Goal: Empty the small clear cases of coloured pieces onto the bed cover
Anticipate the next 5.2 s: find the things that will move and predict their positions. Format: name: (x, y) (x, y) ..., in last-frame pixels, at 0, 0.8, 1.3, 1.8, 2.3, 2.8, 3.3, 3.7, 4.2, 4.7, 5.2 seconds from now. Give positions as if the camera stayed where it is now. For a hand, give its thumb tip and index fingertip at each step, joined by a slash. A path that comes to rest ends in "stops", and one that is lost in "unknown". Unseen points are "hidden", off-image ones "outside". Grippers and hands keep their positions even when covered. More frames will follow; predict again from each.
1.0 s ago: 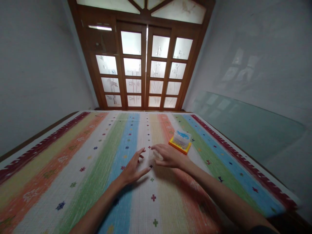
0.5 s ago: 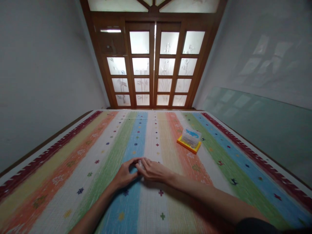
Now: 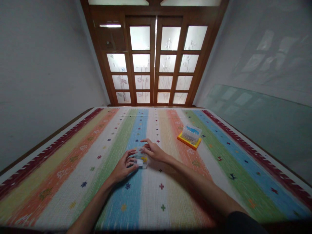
small clear plastic case: (141, 159) (120, 143) (119, 141) (119, 141) (90, 146) (89, 151) stops
clear case for blue pieces: (193, 131) (193, 131) (193, 131) (193, 131) (193, 131) (192, 130) (190, 128) (160, 155) (148, 164) (147, 161) (147, 160)
left hand: (138, 165)/(136, 151) (119, 150)/(118, 140) (113, 147)/(117, 142) (111, 149)/(114, 144) (93, 150)/(86, 146) (94, 155)/(87, 154) (123, 151)/(121, 144) (123, 147)/(124, 147) (147, 174)/(147, 156) (142, 167)/(148, 154) (148, 167)/(146, 152)
right hand: (142, 149)/(139, 143) (146, 142)/(145, 142) (172, 155)/(169, 154) (172, 158)/(170, 158) (177, 153)/(175, 154) (193, 133)/(193, 125) (187, 131)/(187, 124) (162, 161)/(157, 150) (148, 170)/(146, 159) (148, 166)/(141, 161) (150, 162)/(146, 152)

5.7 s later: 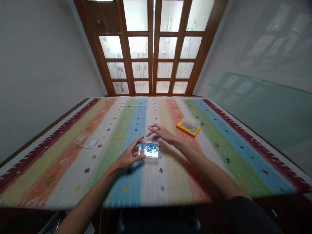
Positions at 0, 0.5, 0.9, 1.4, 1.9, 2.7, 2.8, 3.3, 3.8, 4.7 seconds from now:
clear case for blue pieces: (149, 149) (108, 130) (111, 128) (119, 132) (110, 125) (100, 126) (101, 126) (99, 127) (99, 128) (96, 129)
left hand: (145, 156)/(145, 138) (108, 136)/(101, 123) (109, 137)/(109, 126) (111, 140)/(117, 135) (108, 134)/(109, 124) (109, 131)/(102, 134) (108, 132)/(104, 133) (105, 135)/(105, 136) (104, 136)/(104, 137) (100, 137)/(102, 138)
right hand: (149, 128)/(149, 129) (155, 135)/(152, 137) (155, 137)/(152, 138) (155, 137)/(151, 138) (154, 138)/(151, 139) (154, 139)/(150, 140) (154, 139)/(151, 141) (153, 139)/(151, 142) stops

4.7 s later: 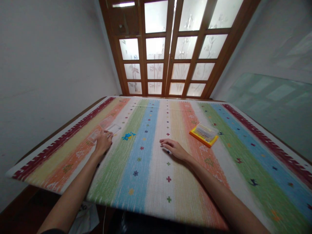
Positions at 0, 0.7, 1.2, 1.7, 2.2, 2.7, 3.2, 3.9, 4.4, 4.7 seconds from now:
clear case for cream pieces: (206, 131) (206, 131) (206, 131) (205, 130) (169, 148) (160, 150) (158, 148) (159, 150) (129, 129) (120, 127)
left hand: (112, 135)/(113, 135) (114, 133)/(113, 128) (137, 134)/(136, 129) (136, 134)/(137, 132) (137, 135)/(138, 133) (150, 152)/(150, 135) (156, 153)/(163, 140) (155, 156)/(156, 136) (126, 137)/(125, 123) (118, 134)/(119, 121)
right hand: (163, 145)/(161, 147) (163, 145)/(161, 147) (182, 137)/(179, 137) (202, 132)/(204, 124) (170, 154)/(168, 142) (163, 157)/(161, 148) (158, 156)/(152, 150) (164, 130)/(163, 129) (156, 132)/(155, 133) (158, 134)/(155, 137)

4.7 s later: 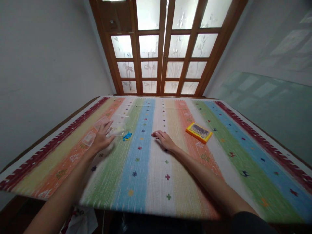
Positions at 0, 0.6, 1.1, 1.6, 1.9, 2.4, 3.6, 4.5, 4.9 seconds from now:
clear case for cream pieces: (116, 127) (126, 130) (128, 130) (129, 128) (130, 129) (117, 120) (119, 121) stops
left hand: (115, 134)/(115, 121) (117, 136)/(124, 126) (114, 137)/(127, 130) (116, 135)/(126, 127) (116, 135)/(127, 129) (117, 128)/(116, 115) (121, 126)/(120, 127) (132, 139)/(128, 129) (134, 132)/(131, 134)
right hand: (156, 133)/(152, 136) (156, 133)/(152, 137) (156, 134)/(153, 137) (155, 134)/(152, 138) (156, 134)/(153, 138) (155, 134)/(152, 137) (155, 134)/(152, 137) (156, 133)/(152, 137) (180, 129)/(175, 132)

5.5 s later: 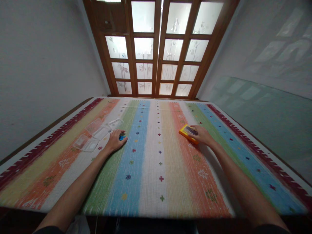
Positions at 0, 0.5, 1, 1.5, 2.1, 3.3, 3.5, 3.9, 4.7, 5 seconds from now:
clear case for dark red pieces: (191, 131) (163, 143) (149, 150) (147, 150) (148, 151) (146, 149) (141, 149) (111, 137) (115, 131) (117, 134)
left hand: (126, 138)/(125, 134) (126, 136)/(125, 131) (118, 135)/(121, 128) (126, 137)/(124, 131) (137, 155)/(137, 136) (142, 157)/(140, 137) (138, 158)/(139, 138) (111, 143)/(106, 130) (110, 140)/(113, 129) (110, 141)/(115, 133)
right hand: (188, 134)/(188, 128) (165, 147)/(161, 137) (150, 158)/(144, 148) (150, 159)/(143, 147) (151, 158)/(146, 147) (150, 130)/(150, 127) (146, 130)/(147, 129) (149, 135)/(149, 140) (151, 137)/(149, 143) (151, 137)/(150, 143)

